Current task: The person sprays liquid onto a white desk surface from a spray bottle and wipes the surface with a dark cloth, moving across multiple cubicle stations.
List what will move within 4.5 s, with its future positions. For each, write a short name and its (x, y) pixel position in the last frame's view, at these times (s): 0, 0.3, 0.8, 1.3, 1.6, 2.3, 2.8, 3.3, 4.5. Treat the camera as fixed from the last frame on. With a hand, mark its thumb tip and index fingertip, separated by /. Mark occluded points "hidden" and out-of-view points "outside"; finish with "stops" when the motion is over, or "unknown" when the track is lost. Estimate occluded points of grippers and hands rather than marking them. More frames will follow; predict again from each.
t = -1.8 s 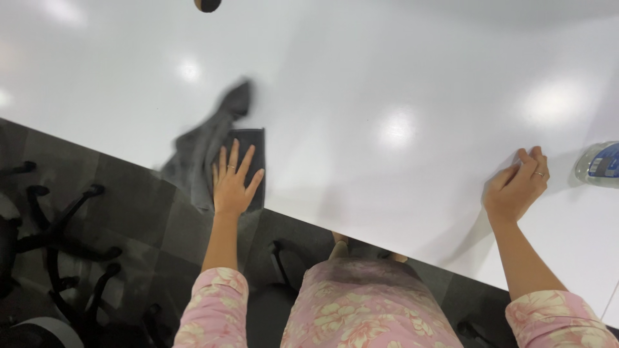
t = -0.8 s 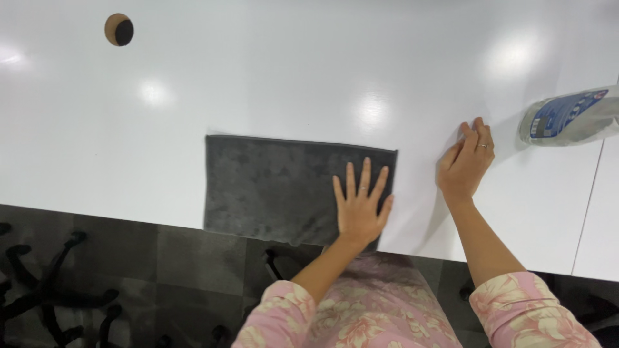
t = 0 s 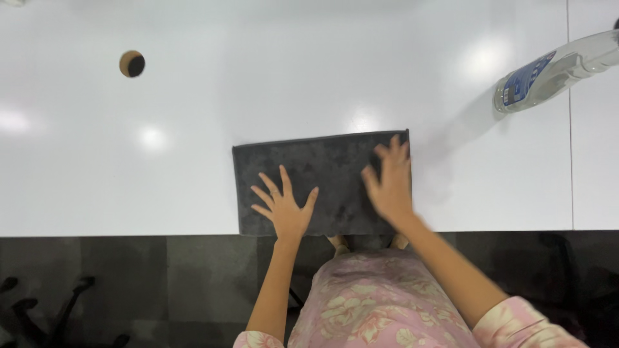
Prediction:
dark gray cloth: (324, 184) (329, 186) (331, 178) (336, 158) (338, 147) (349, 104) (344, 59) (353, 3) outside
left hand: (320, 190)/(282, 167) (329, 203)/(286, 170) (331, 190)/(290, 152) (335, 150)/(295, 114) unknown
right hand: (366, 172)/(381, 149) (342, 204)/(362, 160) (342, 202)/(367, 149) (346, 171)/(373, 110) (350, 153)/(372, 89) (354, 86)/(377, 29) (348, 41)/outside outside outside

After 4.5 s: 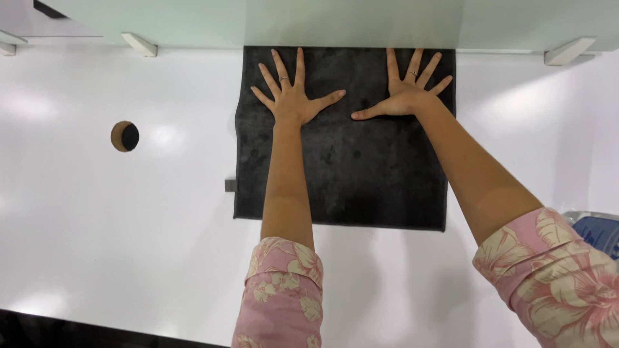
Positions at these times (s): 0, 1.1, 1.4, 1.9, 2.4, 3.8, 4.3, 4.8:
dark gray cloth: (343, 135) (318, 203) (321, 220) (323, 231) (333, 243) (285, 229) (294, 235) (285, 222)
clear spray bottle with blue trigger: (596, 228) (596, 228) (596, 228) (596, 228) (596, 228) (530, 150) (552, 196) (543, 250)
left hand: (345, 99)/(299, 50) (321, 223)/(281, 171) (323, 241)/(286, 186) (322, 256)/(287, 201) (327, 258)/(293, 206) (365, 234)/(322, 204) (372, 229)/(330, 196) (357, 204)/(317, 163)
right hand: (355, 120)/(395, 46) (325, 242)/(357, 181) (326, 259)/(359, 198) (329, 272)/(362, 208) (403, 265)/(435, 231) (545, 169)/(598, 123) (585, 198)/(592, 191) (552, 260)/(574, 239)

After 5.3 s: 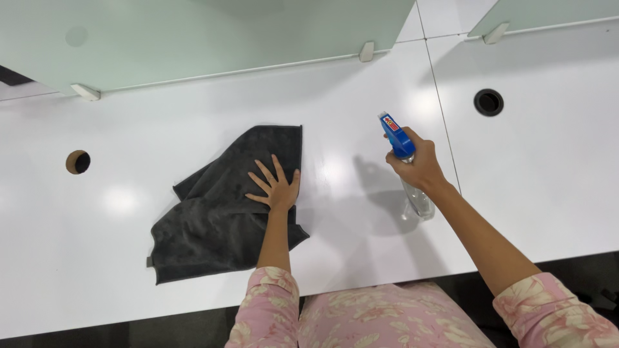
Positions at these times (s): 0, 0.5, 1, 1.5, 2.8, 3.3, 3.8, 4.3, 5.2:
dark gray cloth: (234, 208) (238, 210) (235, 211) (241, 211) (237, 209) (240, 208) (230, 204) (208, 190) (192, 199)
clear spray bottle with blue trigger: (411, 179) (411, 177) (433, 171) (454, 198) (485, 232) (450, 262) (473, 267) (479, 255) (569, 133)
left hand: (300, 173)/(272, 157) (316, 181)/(279, 159) (315, 180)/(277, 158) (317, 177)/(279, 156) (311, 171)/(273, 152) (305, 164)/(272, 150) (290, 158)/(271, 152) (287, 157)/(275, 154) (253, 152)/(249, 151)
right hand: (391, 156)/(389, 141) (386, 147)/(388, 144) (423, 133)/(423, 127) (421, 164)/(420, 156) (448, 194)/(451, 198) (403, 232)/(404, 226) (428, 232)/(430, 228) (433, 220)/(435, 220) (549, 99)/(561, 83)

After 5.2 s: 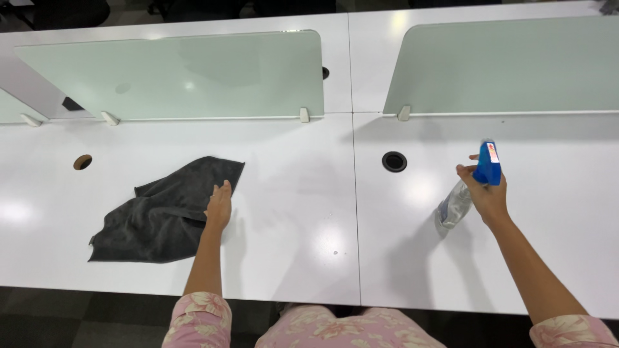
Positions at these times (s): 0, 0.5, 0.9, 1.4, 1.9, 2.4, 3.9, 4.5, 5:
dark gray cloth: (166, 213) (166, 213) (164, 215) (174, 216) (175, 222) (215, 222) (303, 173) (304, 168) (303, 166)
clear spray bottle with blue trigger: (462, 195) (469, 189) (479, 187) (466, 200) stops
left hand: (227, 183)/(227, 184) (211, 189)/(208, 191) (211, 190)/(205, 192) (224, 204)/(217, 199) (232, 209)/(223, 203) (286, 209)/(285, 208) (305, 135)/(297, 122) (309, 126)/(306, 124) (306, 129)/(300, 124)
right hand: (460, 170)/(471, 160) (461, 169)/(491, 156) (457, 186)/(509, 174) (415, 206)/(436, 208) (329, 186)/(339, 187) (285, 191)/(299, 196) (319, 143)/(340, 124) (318, 130)/(327, 117) (319, 131)/(331, 118)

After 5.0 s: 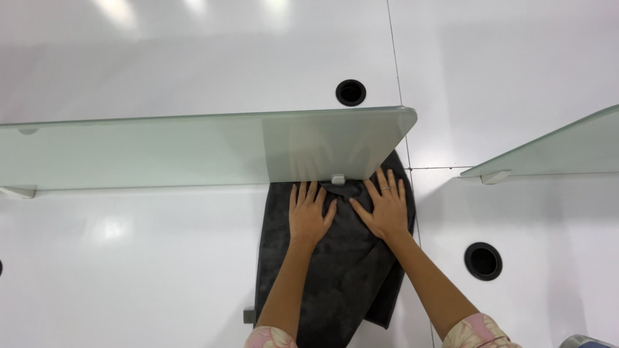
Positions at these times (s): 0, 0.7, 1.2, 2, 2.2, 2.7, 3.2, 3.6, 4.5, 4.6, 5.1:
dark gray cloth: (336, 256) (338, 271) (343, 294) (337, 254) (336, 252) (337, 253) (337, 248) (326, 285) (328, 288) (328, 281) (331, 269)
left hand: (334, 201)/(323, 187) (328, 256)/(313, 232) (331, 284)/(322, 257) (331, 204)/(320, 181) (333, 202)/(321, 178) (331, 202)/(320, 181) (333, 214)/(320, 188) (323, 281)/(312, 254) (323, 276)/(311, 240) (322, 261)/(308, 226) (330, 234)/(310, 199)
right hand: (352, 201)/(366, 177) (356, 251)/(376, 218) (353, 280)/(370, 246) (342, 211)/(362, 173) (344, 213)/(355, 176) (338, 209)/(353, 179) (344, 218)/(357, 183) (335, 280)/(348, 243) (330, 283)/(357, 234) (329, 267)/(359, 219) (335, 236)/(362, 191)

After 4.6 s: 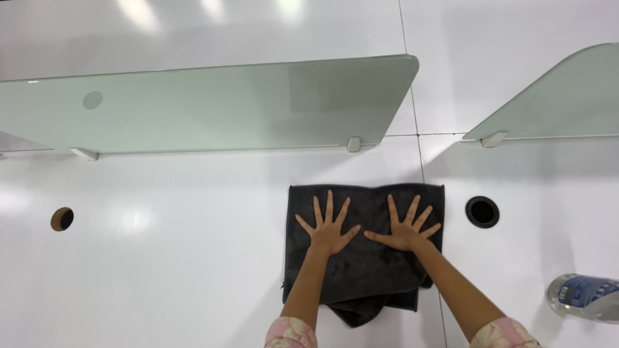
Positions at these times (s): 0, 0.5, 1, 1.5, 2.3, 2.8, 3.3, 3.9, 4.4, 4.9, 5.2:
dark gray cloth: (364, 249) (367, 239) (372, 259) (367, 279) (371, 250) (366, 283) (351, 344) outside outside outside (352, 345)
left hand: (360, 229)/(347, 200) (368, 205)/(350, 175) (371, 256)/(359, 227) (369, 278)/(361, 247) (373, 233)/(363, 206) (366, 289)/(355, 259) outside/(335, 321) outside outside outside/(308, 329) outside/(304, 323)
right hand: (365, 237)/(391, 197) (370, 210)/(395, 173) (374, 265)/(392, 226) (366, 287)/(386, 244) (373, 240)/(395, 199) (366, 295)/(385, 249) outside/(371, 305) outside outside/(387, 346) outside/(402, 327) outside/(396, 317)

